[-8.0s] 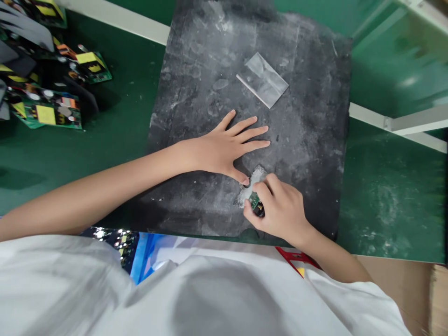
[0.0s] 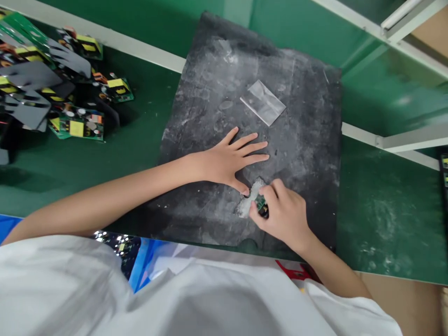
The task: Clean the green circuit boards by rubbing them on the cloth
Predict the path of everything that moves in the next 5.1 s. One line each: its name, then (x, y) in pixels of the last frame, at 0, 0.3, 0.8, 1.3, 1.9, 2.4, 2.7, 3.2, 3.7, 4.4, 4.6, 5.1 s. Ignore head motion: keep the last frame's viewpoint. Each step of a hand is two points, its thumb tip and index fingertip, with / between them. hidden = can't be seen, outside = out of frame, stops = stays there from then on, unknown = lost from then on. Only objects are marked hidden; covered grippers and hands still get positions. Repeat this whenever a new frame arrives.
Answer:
green circuit board with yellow transformer: (262, 206) (259, 211) (248, 228) (260, 215) (277, 195) (285, 177) (284, 183) (290, 188) (286, 187) (279, 188) (273, 198) (287, 193)
right hand: (249, 208)/(254, 206) (250, 210)/(255, 208) (246, 214)/(251, 211) (249, 216)/(254, 212) (301, 174)/(267, 193) (280, 193)/(289, 166) (268, 195)/(277, 169) (298, 194)/(288, 171) (292, 193)/(285, 167) (282, 188)/(279, 165) (275, 192)/(264, 178) (291, 172)/(275, 187)

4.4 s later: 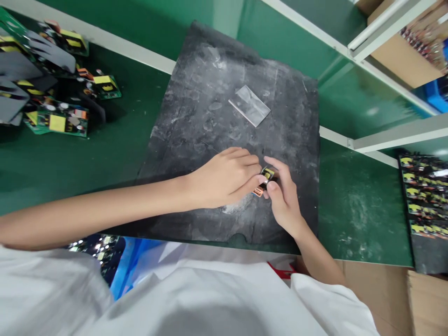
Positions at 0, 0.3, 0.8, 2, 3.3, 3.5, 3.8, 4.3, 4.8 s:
green circuit board with yellow transformer: (265, 181) (259, 191) (272, 186) (260, 181) (245, 204) (245, 201) (247, 199) (245, 202) (242, 210)
left hand: (263, 179)/(250, 185) (261, 187)/(248, 194) (266, 174)/(251, 186) (262, 189)/(265, 176) (243, 184)/(257, 163) (243, 185)/(256, 163) (242, 183)/(255, 163) (235, 189)/(254, 164) (235, 190)/(255, 165)
right hand: (267, 181)/(264, 161) (260, 185)/(251, 173) (275, 167)/(261, 181) (277, 180)/(255, 187) (236, 209)/(246, 198) (236, 206)/(246, 195) (236, 203)/(246, 193) (234, 208)/(242, 198) (232, 213)/(240, 201)

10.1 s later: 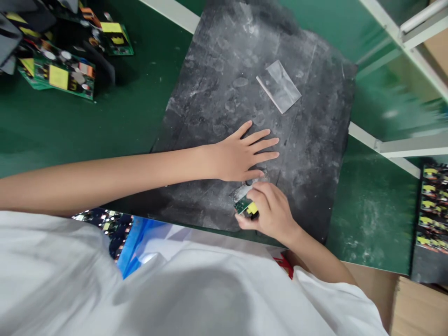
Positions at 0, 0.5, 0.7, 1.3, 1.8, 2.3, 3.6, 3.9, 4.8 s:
green circuit board with yellow transformer: (247, 207) (244, 210) (243, 210) (243, 210) (239, 217) (247, 206) (244, 210) stops
right hand: (240, 207)/(246, 196) (238, 212)/(242, 202) stops

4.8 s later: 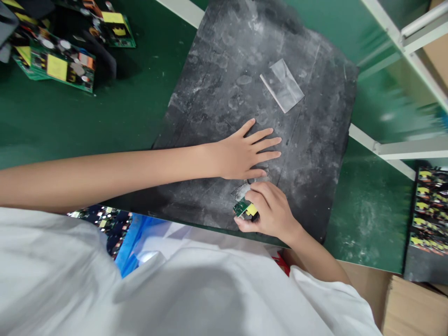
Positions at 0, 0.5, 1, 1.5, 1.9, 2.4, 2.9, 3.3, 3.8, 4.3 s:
green circuit board with yellow transformer: (246, 210) (242, 216) (253, 201) (241, 217) (250, 207) (253, 204) (252, 203) (261, 194) (247, 208) (245, 212)
right hand: (238, 213)/(243, 201) (238, 215)/(242, 204) (241, 208)/(248, 196) (240, 211)/(247, 200) (244, 206)/(250, 196) (244, 205)/(250, 195) (246, 203)/(252, 192) (247, 200)/(254, 190) (242, 207)/(248, 197) (240, 212)/(245, 202)

